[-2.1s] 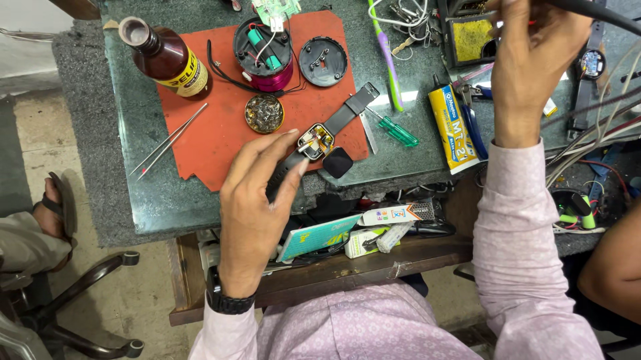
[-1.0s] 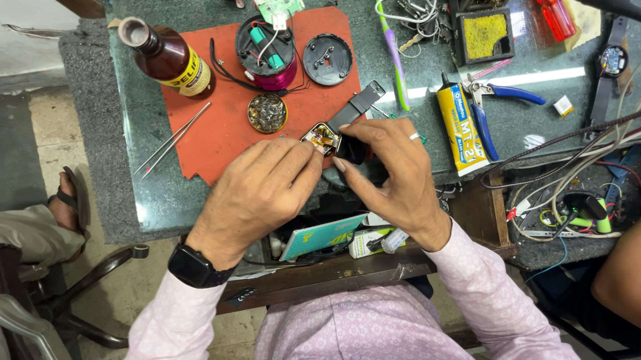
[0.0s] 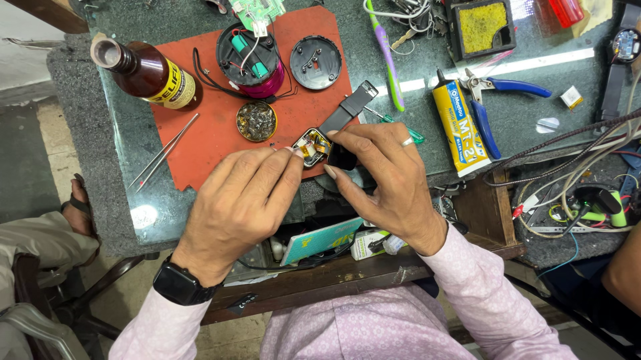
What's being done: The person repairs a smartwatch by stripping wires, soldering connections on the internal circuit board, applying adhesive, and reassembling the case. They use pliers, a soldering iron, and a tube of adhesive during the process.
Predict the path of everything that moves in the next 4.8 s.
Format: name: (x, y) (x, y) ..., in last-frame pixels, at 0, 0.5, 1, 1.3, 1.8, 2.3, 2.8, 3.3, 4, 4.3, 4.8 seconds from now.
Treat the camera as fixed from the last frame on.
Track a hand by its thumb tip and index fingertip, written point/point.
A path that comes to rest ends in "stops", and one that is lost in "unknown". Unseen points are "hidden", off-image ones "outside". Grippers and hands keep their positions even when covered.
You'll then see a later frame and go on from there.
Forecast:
left hand: (283, 173)/(292, 151) (296, 173)/(301, 157) (288, 176)/(298, 147) (282, 175)/(298, 149) (294, 180)/(299, 157) (296, 177)/(299, 155) (297, 177)/(304, 157) (298, 165)/(296, 153) (302, 146)/(279, 144) (289, 131)/(287, 122) (301, 142)/(285, 142)

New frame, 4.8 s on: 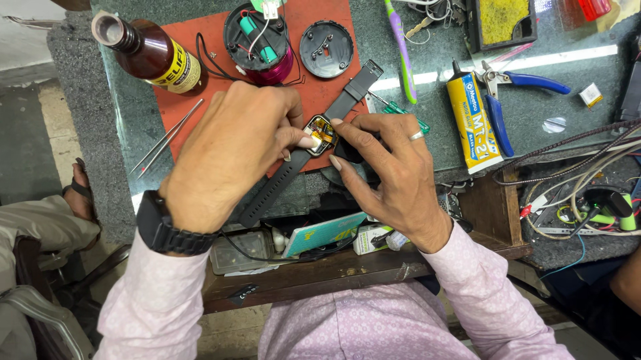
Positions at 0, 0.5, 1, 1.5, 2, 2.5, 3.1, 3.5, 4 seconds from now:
smartwatch with dark grey strap: (319, 135) (322, 136) (323, 135) (325, 138) (323, 138) (316, 136) (315, 141) (312, 140) (301, 147)
black smartwatch screen: (347, 150) (348, 151) (348, 150) (347, 151) (347, 152) (343, 151) (343, 156) (344, 152) (310, 146)
left hand: (312, 131)/(295, 129) (293, 142)/(298, 131) (296, 147)/(294, 137) (294, 149)/(316, 120) (303, 109)/(306, 96) (317, 171)/(310, 148) (312, 174)/(308, 157) (306, 172)/(298, 149) (301, 168)/(279, 139)
right hand: (338, 158)/(339, 122) (338, 159)/(339, 121) (339, 160)/(340, 121) (339, 160)/(339, 121) (337, 162)/(337, 124) (336, 164)/(335, 123) (336, 164)/(333, 126) (338, 169)/(343, 128) (334, 156)/(303, 127)

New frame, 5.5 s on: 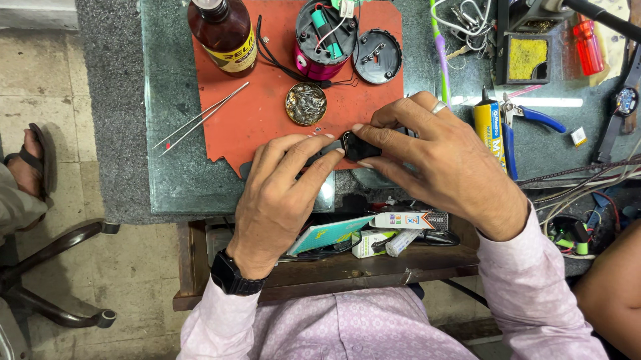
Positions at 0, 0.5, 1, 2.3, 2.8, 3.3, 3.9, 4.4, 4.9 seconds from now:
black smartwatch screen: (362, 146) (357, 144) (356, 144) (347, 148) stops
left hand: (318, 172)/(336, 147) (321, 177)/(334, 149) (326, 176)/(336, 151) (324, 175)/(336, 149) (352, 169)/(338, 129) (355, 162)/(351, 119) (353, 160)/(350, 119) (351, 165)/(351, 129) (347, 163)/(351, 123)
right hand: (375, 168)/(359, 130) (374, 163)/(352, 128) (372, 161)/(349, 128) (354, 167)/(341, 129) (367, 165)/(349, 121) (390, 159)/(376, 134) (370, 162)/(367, 137) (375, 162)/(386, 135) (365, 153)/(385, 135)

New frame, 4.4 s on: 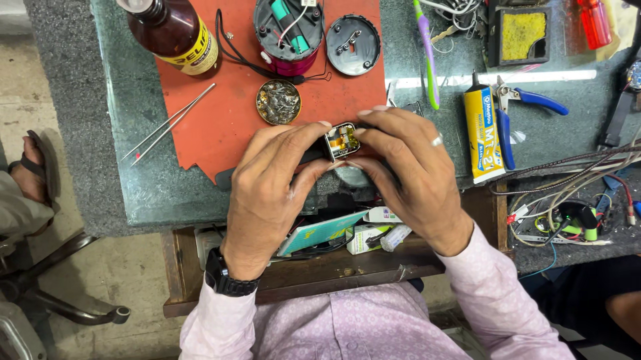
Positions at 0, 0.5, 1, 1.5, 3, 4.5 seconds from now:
smartwatch with dark grey strap: (343, 141) (341, 138) (340, 137) (343, 137) (345, 145) (402, 150)
black smartwatch screen: (324, 147) (324, 144) (324, 142) (329, 142) (342, 145) hidden
left hand: (328, 164)/(322, 127) (324, 162)/(322, 119) (324, 160)/(322, 118) (329, 158)/(328, 112) (331, 169)/(336, 126) (398, 149)/(415, 132)
right hand: (355, 159)/(362, 131) (345, 149)/(362, 131) (350, 139)/(375, 147) (352, 143)/(376, 147) (353, 151)/(354, 128) unknown

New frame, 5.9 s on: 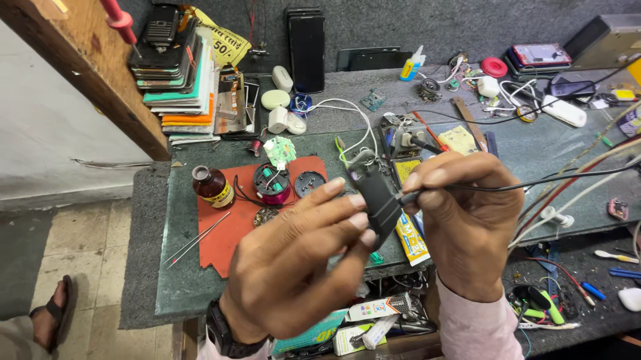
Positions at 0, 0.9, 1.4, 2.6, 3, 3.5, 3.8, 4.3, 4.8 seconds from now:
smartwatch with dark grey strap: (375, 200) (373, 215) (383, 211) (378, 213) (352, 193) (338, 176) (342, 175) (348, 178) (341, 182)
black charging cable: (491, 188) (524, 215) (473, 199) (468, 204) (450, 175) (420, 135) (423, 130) (426, 147) (420, 163)
left hand: (372, 241)/(363, 242) (365, 235)/(365, 228) (366, 221)/(370, 208) (357, 207)/(375, 193) (352, 191)/(345, 168) (338, 181)/(333, 154) (342, 177)/(338, 158) (351, 183)/(345, 161) (338, 192)/(329, 166)
right hand: (424, 201)/(433, 195) (514, 209)/(505, 204) (401, 206)/(427, 202) (394, 207)/(418, 202) (393, 219)/(388, 195) (414, 208)/(413, 194) (424, 199)/(427, 182) (420, 185)/(434, 154) (417, 191)/(443, 155)

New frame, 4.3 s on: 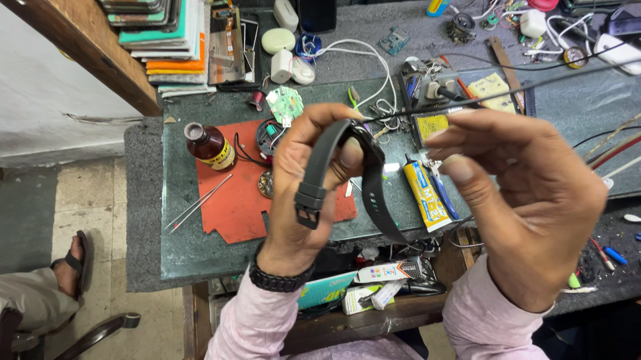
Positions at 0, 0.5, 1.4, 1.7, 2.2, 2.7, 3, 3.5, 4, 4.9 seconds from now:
smartwatch with dark grey strap: (356, 143) (347, 147) (390, 173) (372, 166) (378, 169) (382, 171) (392, 173) (338, 196) (306, 228) (324, 206)
black smartwatch screen: hidden hidden hidden hidden hidden hidden hidden hidden (302, 228) (320, 207)
black charging cable: (461, 103) (449, 124) (489, 172) (477, 156) (482, 166) (485, 167) (503, 162) (597, 223) hidden hidden
left hand: (359, 150)/(352, 122) (343, 160)/(332, 128) (397, 178)/(387, 154) (378, 177)/(364, 146) (375, 165)/(371, 147) (377, 165)/(377, 151) (390, 169)/(392, 145) (351, 197)/(355, 154) (312, 239)/(310, 213) (322, 222)/(323, 185)
right hand: (449, 154)/(471, 113) (447, 163)/(483, 115) (440, 171)/(455, 153) (498, 151)/(503, 136) (457, 164)/(464, 137) (455, 168)/(458, 160) (500, 163)/(488, 160) (465, 224)/(458, 158) (330, 237)/(321, 214) (338, 214)/(331, 191)

